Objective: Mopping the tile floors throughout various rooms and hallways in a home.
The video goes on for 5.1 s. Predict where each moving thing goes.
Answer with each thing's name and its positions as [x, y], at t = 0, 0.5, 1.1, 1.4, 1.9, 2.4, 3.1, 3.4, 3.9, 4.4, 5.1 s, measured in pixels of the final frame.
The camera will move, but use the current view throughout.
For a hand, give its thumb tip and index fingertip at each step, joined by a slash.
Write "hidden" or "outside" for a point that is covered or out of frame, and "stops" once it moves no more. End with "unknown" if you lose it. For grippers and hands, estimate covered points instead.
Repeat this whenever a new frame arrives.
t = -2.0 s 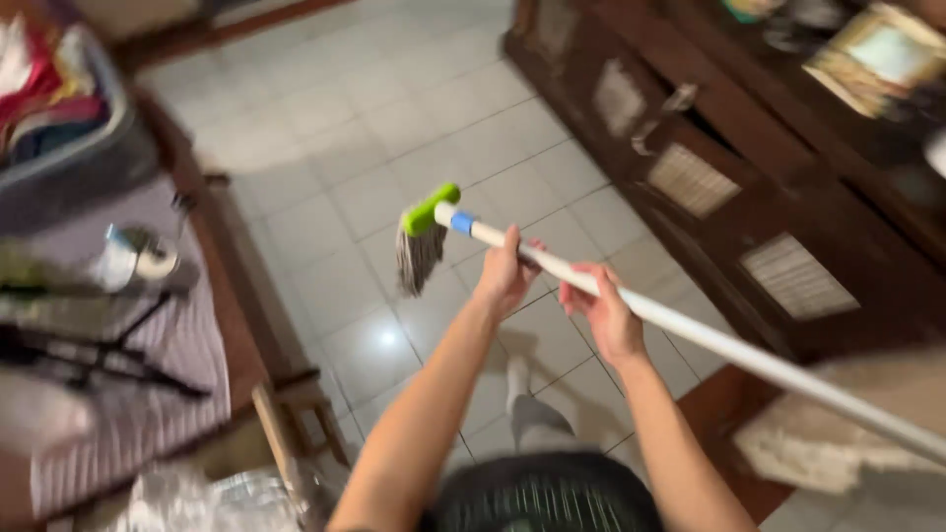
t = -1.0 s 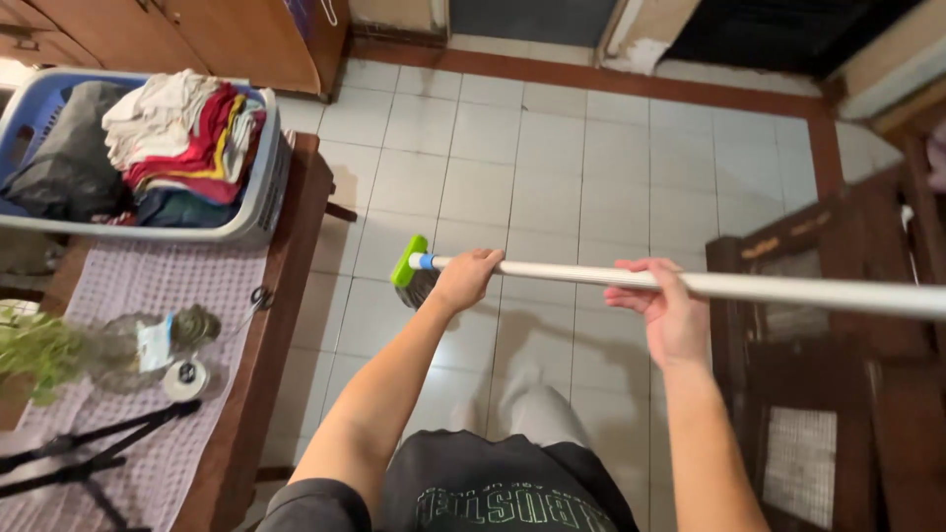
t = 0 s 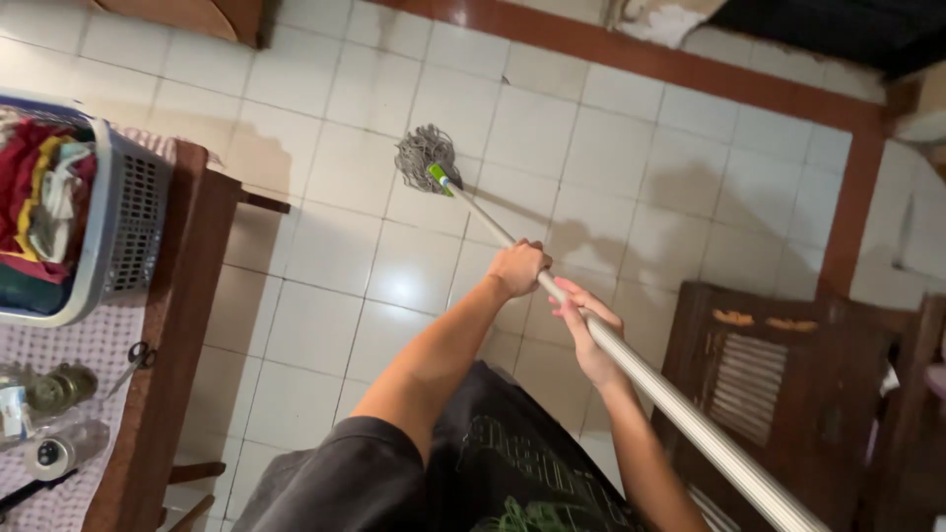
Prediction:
string mop with blue grip: [544, 279] [449, 184] [356, 44] [328, 40] [309, 98] [321, 55] outside outside [395, 39] [618, 67] [883, 81]
left hand: [539, 280]/[545, 274] [437, 169]/[434, 161] [361, 20]/[363, 17] [356, 36]/[346, 45] [336, 112]/[329, 119] [358, 68]/[355, 84] [359, 5]/outside [355, 37]/[341, 24] [399, 65]/[396, 75] [592, 91]/[591, 89] [868, 125]/[872, 105]
right hand: [565, 304]/[557, 301] [461, 225]/[478, 235] [344, 101]/[383, 99] [279, 32]/[314, 48] [291, 51]/[344, 73] [282, 15]/[317, 29] outside outside outside [681, 46]/[712, 69] [819, 179]/[889, 144]

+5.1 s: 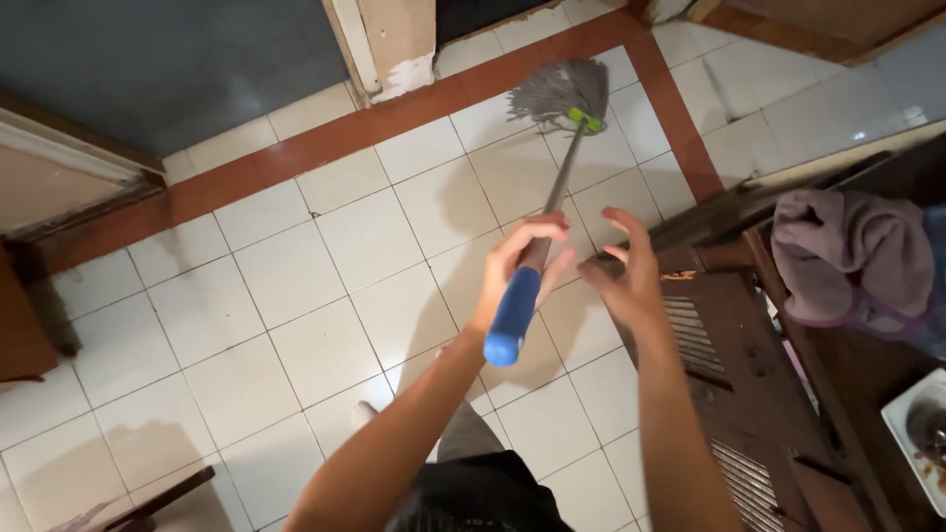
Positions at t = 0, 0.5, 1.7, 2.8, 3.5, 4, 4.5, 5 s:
string mop with blue grip: [553, 204] [441, 256] outside [399, 319] outside outside [449, 355] [449, 358]
left hand: [570, 248]/[560, 231] [396, 343]/[366, 371] outside [334, 399]/[321, 424] outside outside [395, 468]/[409, 476] [413, 477]/[417, 492]
right hand: [581, 268]/[609, 211] [448, 227]/[460, 226] outside/[71, 521] [422, 275]/[438, 277] outside [144, 524]/[127, 522] [471, 312]/[470, 302] [462, 300]/[470, 298]

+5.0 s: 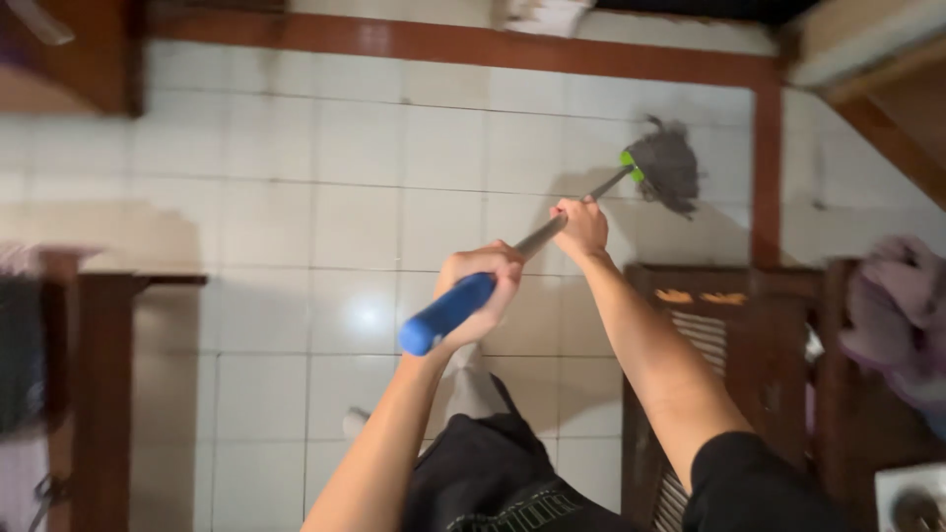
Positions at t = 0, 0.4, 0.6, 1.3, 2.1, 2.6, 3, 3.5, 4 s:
string mop with blue grip: [544, 233] [230, 307] [47, 380] [101, 378] [599, 332] [428, 341] [39, 454] outside [268, 485]
left hand: [515, 274]/[512, 288] [44, 423]/[71, 452] outside outside [595, 415]/[596, 420] [335, 438]/[333, 457] outside outside outside
right hand: [553, 213]/[559, 216] [286, 253]/[299, 252] [146, 318]/[140, 307] [187, 325]/[179, 310] [595, 318]/[593, 300] [458, 312]/[462, 301] [142, 364]/[165, 367] outside/[42, 399] [310, 389]/[342, 397]

